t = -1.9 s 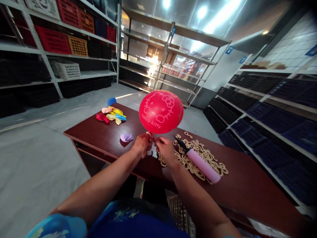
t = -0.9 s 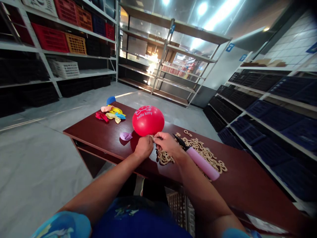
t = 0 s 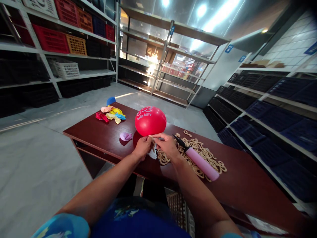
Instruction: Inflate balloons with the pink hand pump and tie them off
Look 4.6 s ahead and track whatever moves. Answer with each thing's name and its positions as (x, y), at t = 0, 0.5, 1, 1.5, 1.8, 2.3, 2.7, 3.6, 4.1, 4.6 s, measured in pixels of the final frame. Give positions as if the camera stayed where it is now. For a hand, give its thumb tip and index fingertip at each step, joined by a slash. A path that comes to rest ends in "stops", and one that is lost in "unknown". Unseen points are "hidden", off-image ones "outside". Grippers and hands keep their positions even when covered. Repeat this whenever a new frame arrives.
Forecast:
red Hello Kitty balloon: (151, 122) (151, 122) (143, 124) (147, 113) (155, 110) (155, 110) (155, 110) hidden hidden hidden
lilac balloon: (126, 136) (126, 136) (126, 136) (127, 137) (127, 137) (131, 131) (143, 134) (144, 131) (138, 131) (136, 134)
pink hand pump: (199, 160) (199, 160) (199, 160) (199, 160) (199, 160) (199, 160) (199, 160) (196, 157) (174, 154) (168, 152)
beige balloon clip: (151, 139) (151, 142) (157, 141) (161, 121) (181, 125) (181, 125) (181, 125) hidden hidden hidden
left hand: (153, 135)/(153, 142) (154, 136)/(152, 143) (159, 142)/(155, 147) (141, 134)/(140, 129) (127, 137)/(125, 135) (125, 128)/(126, 130) (140, 131)/(152, 135) (145, 126)/(151, 125) (143, 127)/(144, 125) (146, 130)/(146, 128)
right hand: (154, 138)/(152, 137) (153, 140)/(154, 143) (160, 133)/(160, 135) (165, 120)/(165, 122) (147, 131)/(145, 124) (140, 133)/(140, 132) (145, 130)/(141, 129) (195, 161)/(200, 158) (175, 161)/(178, 152) (170, 158)/(173, 149)

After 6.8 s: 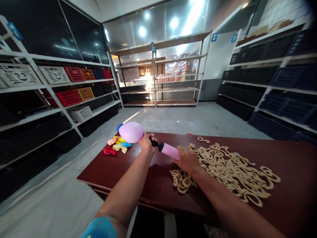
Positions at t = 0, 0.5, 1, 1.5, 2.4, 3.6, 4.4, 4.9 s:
lilac balloon: (131, 132) (121, 130) (111, 128) (120, 129) (115, 132) (111, 131) (122, 135) (111, 132)

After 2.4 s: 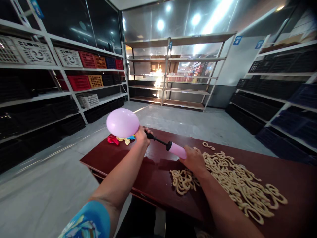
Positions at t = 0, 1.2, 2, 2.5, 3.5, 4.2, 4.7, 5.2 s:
lilac balloon: (123, 123) (119, 120) (129, 127) (119, 122) (116, 119) (128, 138) (145, 129) (191, 131)
pink hand pump: (176, 150) (177, 150) (172, 152) (175, 151) (175, 151) (187, 161) (209, 171) (206, 170)
left hand: (143, 124)/(143, 129) (142, 121)/(143, 126) (150, 130)/(150, 134) (143, 125)/(143, 129) (143, 123)/(143, 128) (154, 138)/(155, 143) (160, 146)/(157, 152) unknown
right hand: (183, 157)/(184, 152) (183, 158)/(184, 152) (180, 160)/(181, 155) (182, 160)/(183, 154) (183, 159)/(184, 154) (171, 160)/(172, 147) (179, 159)/(181, 152) (182, 157)/(174, 155)

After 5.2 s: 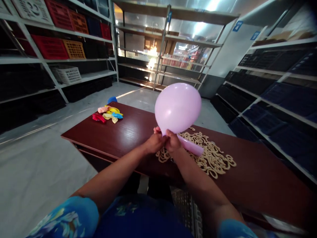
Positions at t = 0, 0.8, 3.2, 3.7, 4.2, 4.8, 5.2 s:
lilac balloon: (177, 108) (136, 107) (138, 108) (142, 111) (146, 114) (143, 117) (141, 116)
beige balloon clip: hidden (158, 149) (125, 127) (131, 127) (136, 128) stops
right hand: (166, 132)/(159, 130) (161, 149)/(161, 147) (150, 126)/(149, 129) unknown

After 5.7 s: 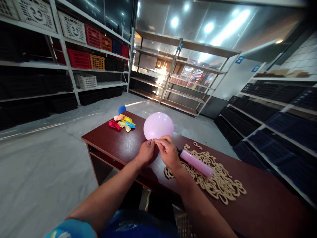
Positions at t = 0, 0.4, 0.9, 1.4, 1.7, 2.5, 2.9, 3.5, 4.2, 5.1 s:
lilac balloon: (158, 126) (152, 126) (154, 124) (158, 125) (158, 124) (153, 129) (167, 115) hidden hidden hidden
light blue balloon: (130, 124) (130, 124) (130, 124) (130, 124) (130, 124) (130, 124) (132, 121) (138, 126) (145, 131) (148, 136)
pink hand pump: (192, 161) (192, 161) (192, 161) (192, 161) (192, 161) (192, 161) (192, 161) (190, 153) (176, 154) (176, 154)
beige balloon clip: (154, 140) (157, 142) (160, 142) (157, 142) (158, 143) (164, 144) (177, 128) hidden hidden hidden
left hand: (155, 140)/(158, 145) (157, 142)/(159, 148) (160, 142)/(163, 146) (157, 142)/(159, 146) (159, 142)/(160, 147) (162, 148)/(160, 154) (135, 128)/(136, 126) unknown
right hand: (160, 143)/(155, 141) (159, 143)/(159, 142) (163, 142)/(162, 143) (161, 144)/(159, 142) (162, 144)/(161, 145) (170, 138)/(169, 140) (176, 129)/(179, 128) (187, 160)/(190, 152) (174, 165)/(174, 154) (173, 162)/(174, 151)

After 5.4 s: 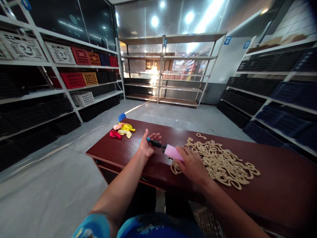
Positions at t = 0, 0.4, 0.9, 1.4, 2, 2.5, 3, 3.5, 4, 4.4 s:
light blue balloon: (148, 139) (138, 137) (125, 117) (121, 109) (119, 109) (117, 108) (122, 109) (127, 110) (133, 114) (132, 119)
pink hand pump: (172, 152) (173, 148) (177, 142) (181, 139) (179, 140) (178, 139) (178, 139) (178, 140) (176, 141) (174, 142)
left hand: (148, 131)/(154, 137) (144, 129)/(148, 130) (135, 118)/(138, 118) (134, 113)/(135, 114) (135, 115)/(135, 115) (133, 114)/(134, 114) (138, 117)/(138, 117) (143, 118)/(144, 119) (147, 123)/(148, 123) (149, 126)/(150, 127)
right hand: (177, 159)/(176, 147) (177, 157)/(179, 146) (180, 150)/(182, 144) (182, 147)/(184, 143) (180, 148)/(182, 143) (180, 148)/(181, 143) (180, 148)/(181, 143) (180, 149)/(181, 144) (179, 150)/(180, 146) (178, 151)/(179, 147)

